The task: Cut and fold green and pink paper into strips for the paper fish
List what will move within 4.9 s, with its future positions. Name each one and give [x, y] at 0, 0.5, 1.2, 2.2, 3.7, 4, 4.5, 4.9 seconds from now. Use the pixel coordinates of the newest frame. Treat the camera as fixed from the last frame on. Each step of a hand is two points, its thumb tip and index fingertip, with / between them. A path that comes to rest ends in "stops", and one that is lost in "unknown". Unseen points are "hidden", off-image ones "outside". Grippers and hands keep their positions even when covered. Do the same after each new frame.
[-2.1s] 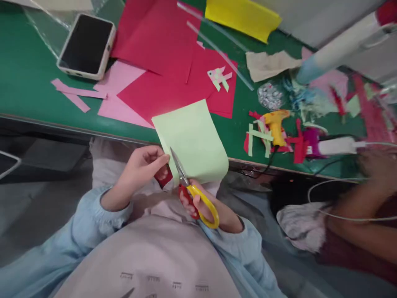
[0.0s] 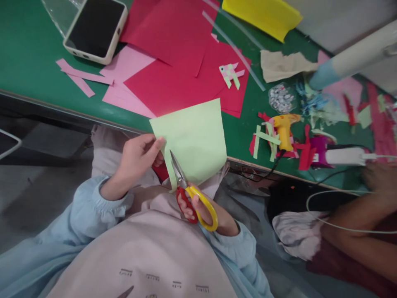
scissors with yellow and red handles: [187, 190] [187, 185] [201, 164] [178, 112] [190, 129] [191, 131] [192, 139] [185, 143]
light green paper sheet: [192, 142] [201, 144] [217, 107] [177, 104] [189, 102] [192, 101] [189, 100] [182, 101]
left hand: [165, 140]/[160, 152] [171, 156]/[164, 170] [173, 122]/[168, 140] [152, 144]/[138, 159] [155, 102]/[151, 113] [165, 98]/[159, 107] [163, 101]/[157, 113] [160, 108]/[151, 120]
right hand: [194, 195]/[184, 199] [194, 190]/[181, 192] [208, 170]/[188, 165] [177, 105]/[184, 131] [191, 120]/[196, 146] [193, 125]/[195, 146] [197, 126]/[193, 157] [190, 134]/[188, 160]

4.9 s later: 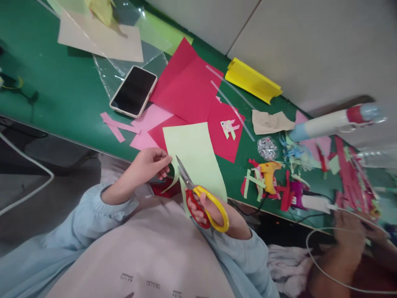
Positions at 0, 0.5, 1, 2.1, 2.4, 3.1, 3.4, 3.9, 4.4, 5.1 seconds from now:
scissors with yellow and red handles: [194, 191] [190, 192] [190, 192] [189, 192] [191, 193] [190, 193] [189, 193] [189, 193] [189, 194] [190, 202]
light green paper sheet: [195, 161] [192, 161] [193, 161] [192, 160] [192, 159] [192, 160] [191, 160] [191, 165] [192, 165] [195, 172]
left hand: [176, 158]/[168, 166] [172, 161]/[166, 170] [175, 163]/[168, 170] [175, 166]/[169, 175] [176, 167]/[169, 177] [176, 167]/[169, 177] [176, 167]/[169, 176] [175, 162]/[166, 171] [176, 166]/[167, 176] [178, 173]/[170, 183]
right hand: [200, 191]/[194, 202] [196, 191]/[191, 202] [197, 190]/[191, 204] [196, 193]/[189, 203] [196, 195]/[187, 201] [196, 196]/[187, 200] [192, 197]/[186, 199] [190, 191]/[190, 204] [195, 198]/[187, 202] [198, 206]/[188, 214]

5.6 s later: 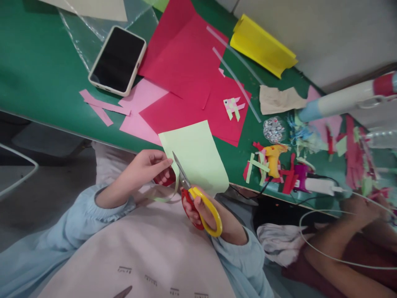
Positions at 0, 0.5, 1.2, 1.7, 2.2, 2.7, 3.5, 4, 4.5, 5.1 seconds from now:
right hand: [195, 195]/[187, 200] [195, 197]/[186, 200] [201, 200]/[187, 200] unknown

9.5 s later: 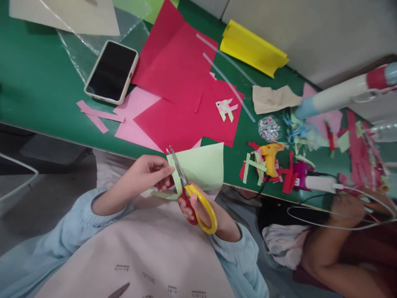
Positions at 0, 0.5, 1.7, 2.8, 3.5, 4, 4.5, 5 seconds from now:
scissors with yellow and red handles: [187, 188] [187, 187] [192, 176] [200, 160] [200, 161] [200, 161] [201, 164] [201, 164]
light green paper sheet: [200, 166] [200, 166] [199, 165] [177, 160] stops
long light green paper strip: hidden hidden [182, 171] [165, 152] [154, 143] [142, 178] hidden hidden
left hand: [178, 168]/[167, 181] [178, 166]/[168, 181] [185, 154]/[177, 164] [184, 131]/[174, 137] [174, 121]/[165, 129] [156, 162]/[154, 166] [159, 170]/[155, 175] [157, 173]/[154, 178]
right hand: [190, 193]/[184, 196] [190, 193]/[182, 195] [193, 179]/[186, 180] [211, 160]/[196, 174] [210, 157]/[197, 172] [213, 157]/[193, 170] [214, 161]/[197, 179] [213, 161]/[197, 179]

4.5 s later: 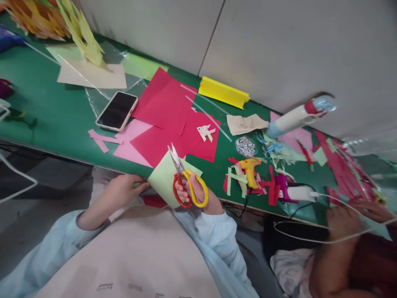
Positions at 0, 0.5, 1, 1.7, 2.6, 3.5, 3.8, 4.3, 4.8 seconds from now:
scissors with yellow and red handles: [183, 175] [183, 175] [208, 175] [226, 170] stops
light green paper sheet: [169, 178] [167, 177] [164, 176] [184, 108] [171, 142] stops
long light green paper strip: hidden hidden hidden [148, 145] [141, 179] [155, 144] [154, 146] [154, 154] [159, 160]
left hand: [149, 183]/[146, 189] [148, 186]/[145, 192] [146, 189]/[133, 196] [143, 69]/[136, 88] [156, 155]/[157, 162] [150, 120]/[159, 116] [141, 118]/[147, 114] [130, 129]/[127, 131] [128, 143]/[124, 144]
right hand: [193, 171]/[182, 190] [192, 172]/[182, 190] [202, 180]/[203, 175] [222, 178]/[231, 175] [184, 173]/[184, 166] [163, 171]/[158, 175] [176, 175]/[171, 180] [193, 183]/[192, 187] [205, 180]/[206, 184]

